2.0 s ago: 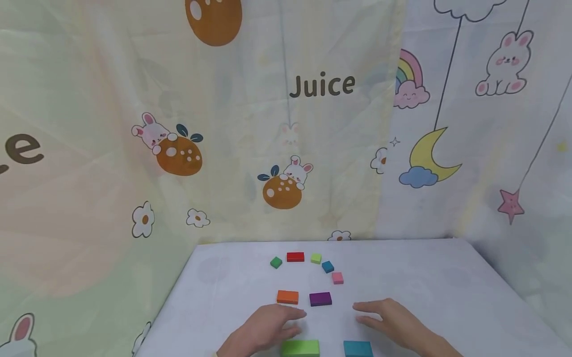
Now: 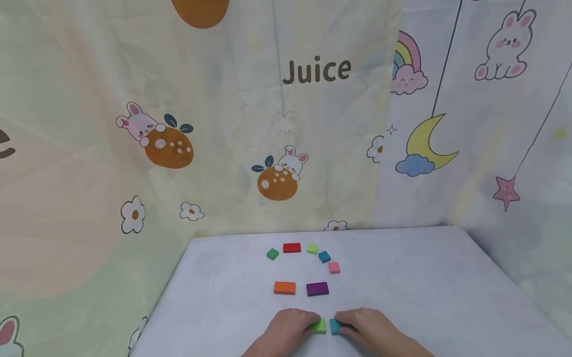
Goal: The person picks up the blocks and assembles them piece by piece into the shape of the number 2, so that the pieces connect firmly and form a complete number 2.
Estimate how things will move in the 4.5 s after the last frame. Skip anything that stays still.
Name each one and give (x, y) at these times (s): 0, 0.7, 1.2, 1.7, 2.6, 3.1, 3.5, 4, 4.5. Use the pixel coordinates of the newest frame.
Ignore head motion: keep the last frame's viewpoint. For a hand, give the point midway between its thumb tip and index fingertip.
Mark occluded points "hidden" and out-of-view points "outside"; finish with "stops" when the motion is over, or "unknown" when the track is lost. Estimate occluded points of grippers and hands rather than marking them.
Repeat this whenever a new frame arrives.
left hand: (320, 332) (324, 336) (325, 339) (325, 338) (325, 338) (324, 331) (313, 326) (299, 314) (290, 297)
right hand: (339, 332) (338, 335) (339, 338) (339, 337) (339, 337) (334, 333) (324, 334) (318, 338) (318, 336)

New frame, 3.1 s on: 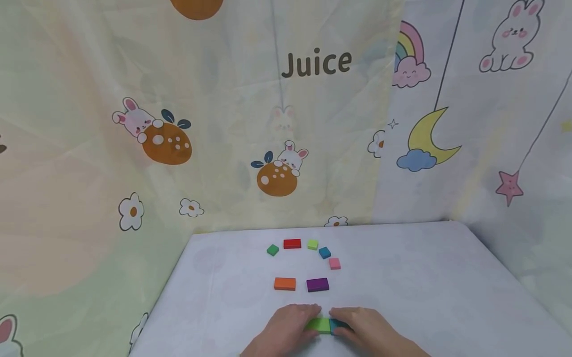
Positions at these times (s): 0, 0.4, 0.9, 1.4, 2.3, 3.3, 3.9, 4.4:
orange rectangular block: (285, 284) (285, 284) (285, 284) (285, 284) (288, 283) (293, 279) (301, 288) (306, 296)
left hand: (324, 328) (313, 323) (299, 310) (290, 294) (286, 285) (286, 293) (296, 299) (305, 306)
right hand: (334, 330) (324, 330) (318, 334) stops

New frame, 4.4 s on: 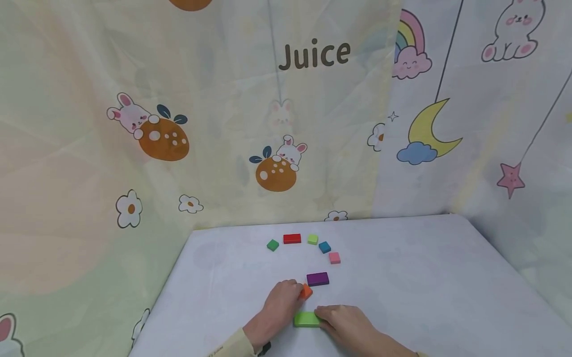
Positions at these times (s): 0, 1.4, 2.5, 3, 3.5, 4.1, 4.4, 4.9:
left hand: (305, 301) (309, 304) (310, 305) (310, 305) (311, 305) (311, 305) (312, 308) (313, 311)

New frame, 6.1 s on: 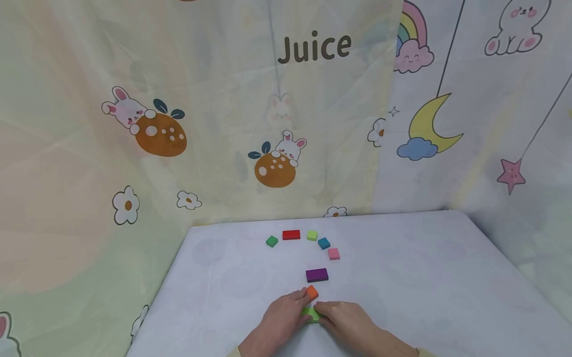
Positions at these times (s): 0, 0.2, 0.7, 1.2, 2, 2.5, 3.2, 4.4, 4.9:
right hand: (319, 320) (321, 313) (320, 288) (315, 282) (317, 281) (322, 286) stops

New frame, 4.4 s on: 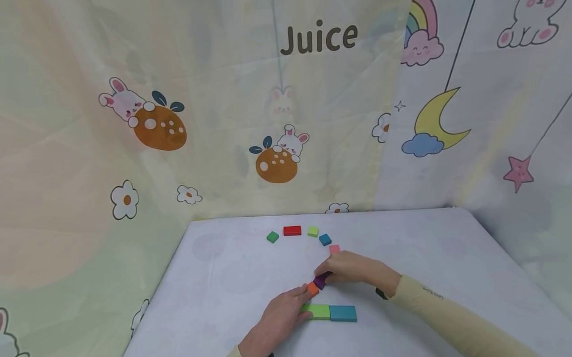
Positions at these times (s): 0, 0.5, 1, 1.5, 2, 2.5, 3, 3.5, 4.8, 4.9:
left hand: (315, 310) (316, 310) (316, 310) (315, 307) (320, 293) stops
right hand: (323, 285) (323, 285) (322, 286) (323, 282) (333, 274) (343, 255) (341, 251) (340, 252) (336, 265) (335, 266)

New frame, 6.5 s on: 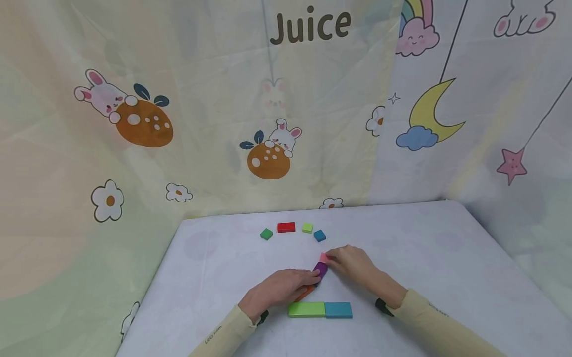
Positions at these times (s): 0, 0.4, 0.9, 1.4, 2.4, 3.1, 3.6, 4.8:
small teal square block: (319, 235) (319, 235) (319, 235) (319, 235) (318, 235) (318, 235) (322, 240) (324, 247)
right hand: (329, 264) (328, 264) (328, 263) (329, 257) (322, 238) (323, 238) (326, 242) (328, 250)

